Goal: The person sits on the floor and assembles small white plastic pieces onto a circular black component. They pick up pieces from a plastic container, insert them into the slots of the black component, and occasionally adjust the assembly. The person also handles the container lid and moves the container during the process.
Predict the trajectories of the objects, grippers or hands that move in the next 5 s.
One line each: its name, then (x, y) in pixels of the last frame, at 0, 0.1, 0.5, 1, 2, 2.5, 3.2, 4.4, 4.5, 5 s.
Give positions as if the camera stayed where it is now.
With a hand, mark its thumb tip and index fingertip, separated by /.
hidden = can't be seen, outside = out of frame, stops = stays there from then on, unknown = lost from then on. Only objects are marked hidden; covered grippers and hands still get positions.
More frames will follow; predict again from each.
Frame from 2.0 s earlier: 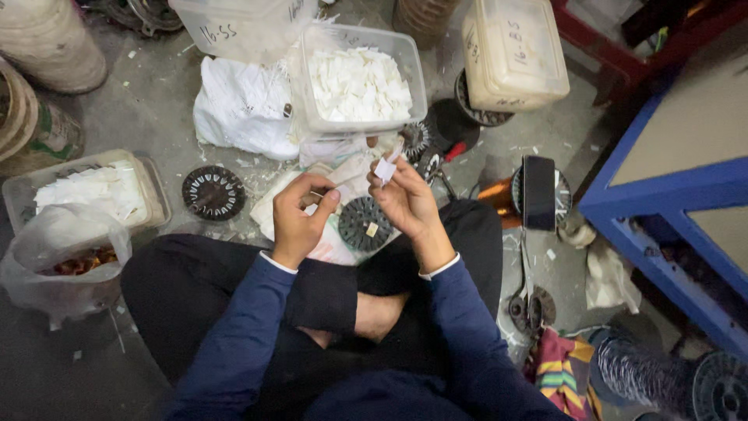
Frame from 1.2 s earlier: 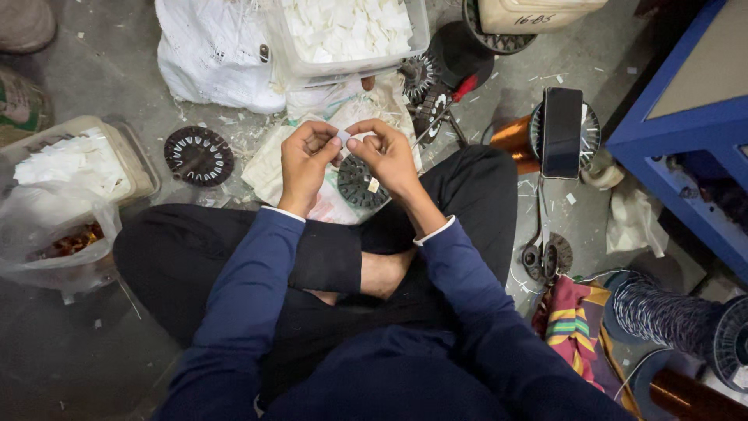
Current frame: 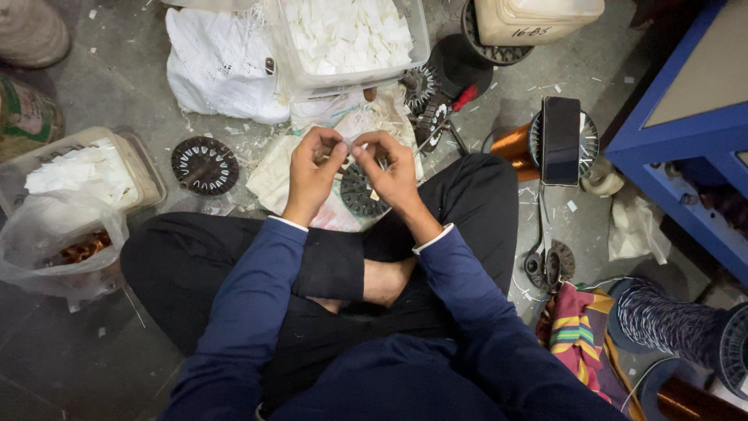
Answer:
round slotted stator core with blue rim: (365, 189) (365, 189) (365, 189) (365, 189) (365, 189) (392, 190) (324, 183) (313, 175) stops
small white insulation piece: (349, 147) (353, 145) (353, 147) (357, 149) (368, 150) (399, 136) (341, 162) (318, 167) (318, 167) hidden
left hand: (346, 146)/(344, 140) (348, 149)/(344, 143) (347, 148)/(345, 144) (351, 153)/(350, 149) (363, 163)/(360, 153) (385, 209)/(402, 167) (322, 214)/(310, 148) (309, 183)/(301, 153) (307, 180)/(301, 152) (306, 173)/(305, 151)
right hand: (354, 152)/(357, 148) (360, 148)/(362, 144) (360, 151)/(362, 147) (363, 152)/(364, 150) (376, 154)/(375, 143) (404, 142)/(405, 127) (346, 169)/(345, 156) (325, 172)/(325, 163) stops

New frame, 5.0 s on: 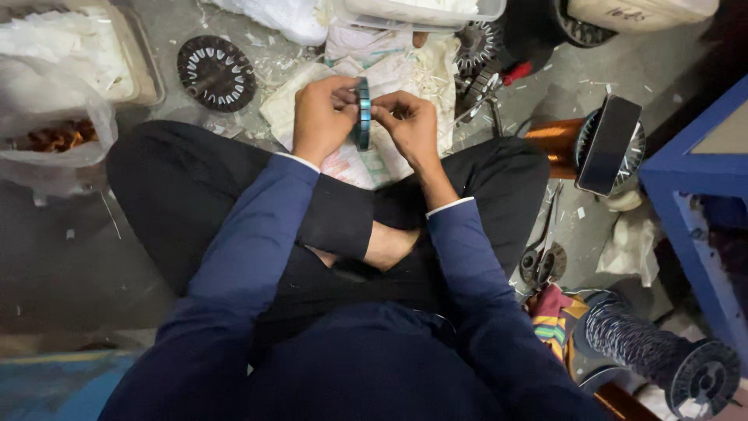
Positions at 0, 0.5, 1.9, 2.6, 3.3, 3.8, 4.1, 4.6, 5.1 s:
small white insulation piece: hidden (382, 88) (399, 92) (392, 99) (388, 97) (366, 100) (365, 100) (369, 98) hidden
left hand: (353, 108)/(358, 82) (373, 100)/(381, 81) (394, 91)/(391, 85) (387, 97)/(382, 94) (359, 84)/(339, 82) (357, 83)/(349, 86) (357, 87)/(351, 85) (352, 91)/(354, 80) (369, 98)/(381, 79)
right hand: (371, 110)/(373, 106) (407, 75)/(384, 74) (403, 93)/(407, 89) (394, 100)/(400, 100) (391, 103)/(392, 88) (372, 105)/(372, 95) (374, 106)/(373, 94) (375, 103)/(377, 98) (426, 72)/(392, 77)

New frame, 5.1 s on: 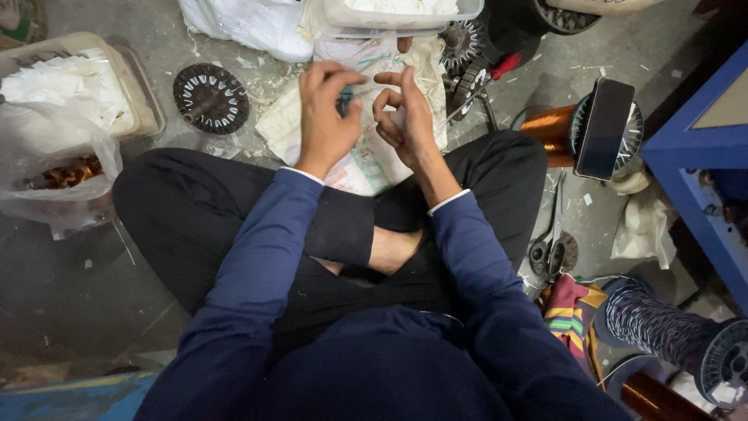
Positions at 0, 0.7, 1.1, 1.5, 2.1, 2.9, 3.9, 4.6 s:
round slotted stator core with blue rim: (346, 105) (346, 105) (346, 105) (346, 105) (346, 105) (346, 105) (344, 125) (346, 118)
small white insulation piece: hidden (366, 100) (361, 101) (379, 95) (379, 101) (368, 105) (345, 119) (347, 115)
left hand: (355, 105)/(363, 86) (359, 92)/(356, 78) (354, 88)/(354, 73) (374, 101)/(369, 93) (374, 100)/(370, 96) (365, 107)/(364, 104) (339, 101)/(325, 100) (333, 104)/(331, 98)
right hand: (408, 74)/(376, 82) (382, 90)/(382, 77) (372, 105)/(374, 98) (387, 95)/(388, 92) (385, 100)/(388, 99) (375, 107)/(375, 99) (349, 123)/(351, 113) (354, 123)/(356, 114)

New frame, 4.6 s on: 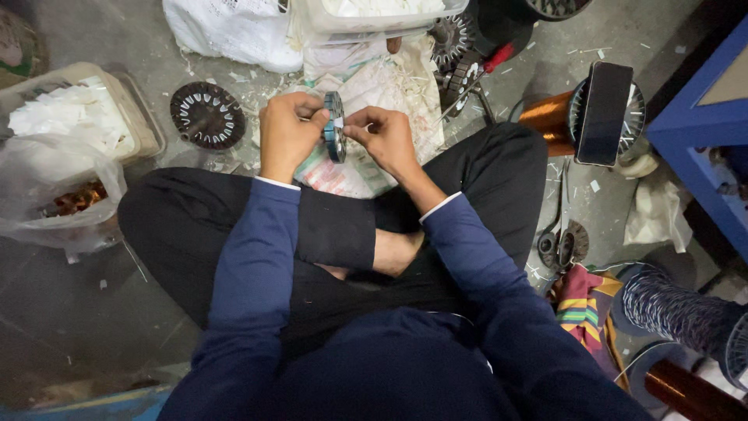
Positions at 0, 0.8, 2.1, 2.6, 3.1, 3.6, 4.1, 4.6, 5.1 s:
round slotted stator core with blue rim: (334, 126) (349, 131) stops
small white insulation piece: hidden (368, 108) (362, 106) (357, 100) (365, 104) (362, 103) (359, 101) (353, 105) (351, 109)
left hand: (323, 113)/(321, 108) (356, 117)/(359, 105) (355, 106)/(357, 92) (354, 103)/(348, 97) (360, 105)/(358, 101) (357, 109)/(354, 99) (354, 110)/(350, 102) (349, 108)/(345, 107) (348, 109)/(341, 109)
right hand: (346, 130)/(347, 121) (399, 72)/(349, 93) (371, 108)/(368, 106) (366, 101)/(367, 96) (369, 108)/(374, 105) (364, 105)/(372, 105) (364, 102)/(369, 105) (358, 107)/(365, 109) (355, 110)/(360, 109)

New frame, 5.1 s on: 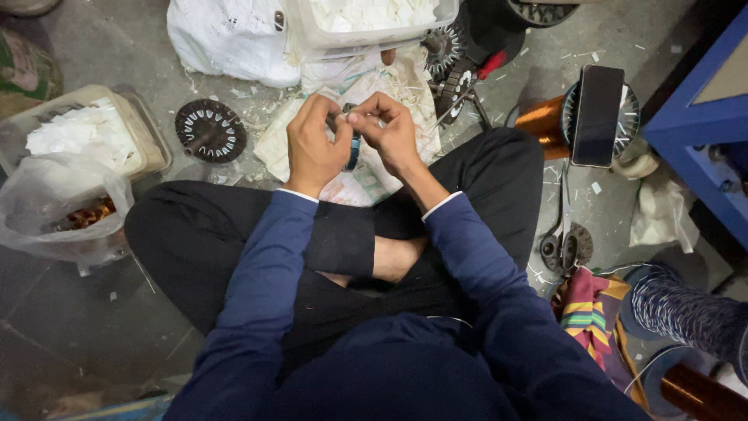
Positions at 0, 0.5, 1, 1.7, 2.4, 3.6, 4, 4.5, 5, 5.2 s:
round slotted stator core with blue rim: (351, 139) (351, 139) (330, 146) (330, 138) (328, 138) (325, 126) (325, 126) (325, 126) (332, 131) (324, 143)
small white insulation piece: (346, 116) (347, 100) (337, 118) (333, 131) (337, 126) hidden hidden hidden hidden hidden
small white insulation piece: hidden hidden hidden hidden hidden (355, 110) (354, 116) (351, 121) (358, 117) (344, 126)
left hand: (342, 115)/(335, 115) (346, 126)/(332, 82) (328, 125)/(314, 127) (319, 117)/(313, 124) (314, 128)/(319, 113) (348, 116)/(343, 109) (348, 117)/(343, 114) (347, 124)/(343, 119) (341, 127)/(329, 125) (321, 123)/(312, 128)
right hand: (350, 117)/(355, 115) (355, 108)/(350, 98) (343, 125)/(342, 112) (337, 139)/(336, 127) (348, 117)/(340, 121) (360, 110)/(362, 104) (360, 117)/(365, 115) (356, 123)/(355, 112) (364, 123)/(364, 110) (351, 132)/(350, 119)

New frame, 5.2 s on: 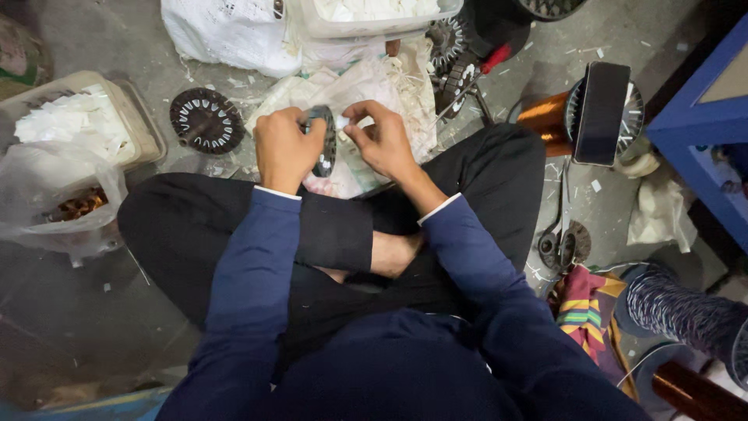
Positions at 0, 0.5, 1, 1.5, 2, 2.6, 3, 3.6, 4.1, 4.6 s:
round slotted stator core with blue rim: (321, 140) (331, 142) (326, 140) (294, 148) (294, 148) (294, 148) (294, 148) (294, 148) (294, 148) (312, 151)
small white insulation piece: (342, 122) (333, 135) (337, 130) hidden hidden hidden hidden hidden hidden hidden
left hand: (319, 118)/(309, 124) (318, 119)/(312, 123) (316, 129)/(322, 118) (345, 123)/(346, 109) (364, 136)/(363, 125) (340, 107)/(338, 85) (341, 106)/(342, 96) (349, 111)/(346, 105) (344, 114)/(343, 112) (306, 125)/(285, 115)
right hand: (350, 128)/(348, 114) (337, 135)/(335, 128) (342, 135)/(343, 130) (386, 81)/(347, 101) (385, 82)/(348, 108) (376, 97)/(371, 102) (360, 107)/(362, 101) (359, 107)/(362, 105) (354, 117)/(356, 108) (356, 115)/(360, 106)

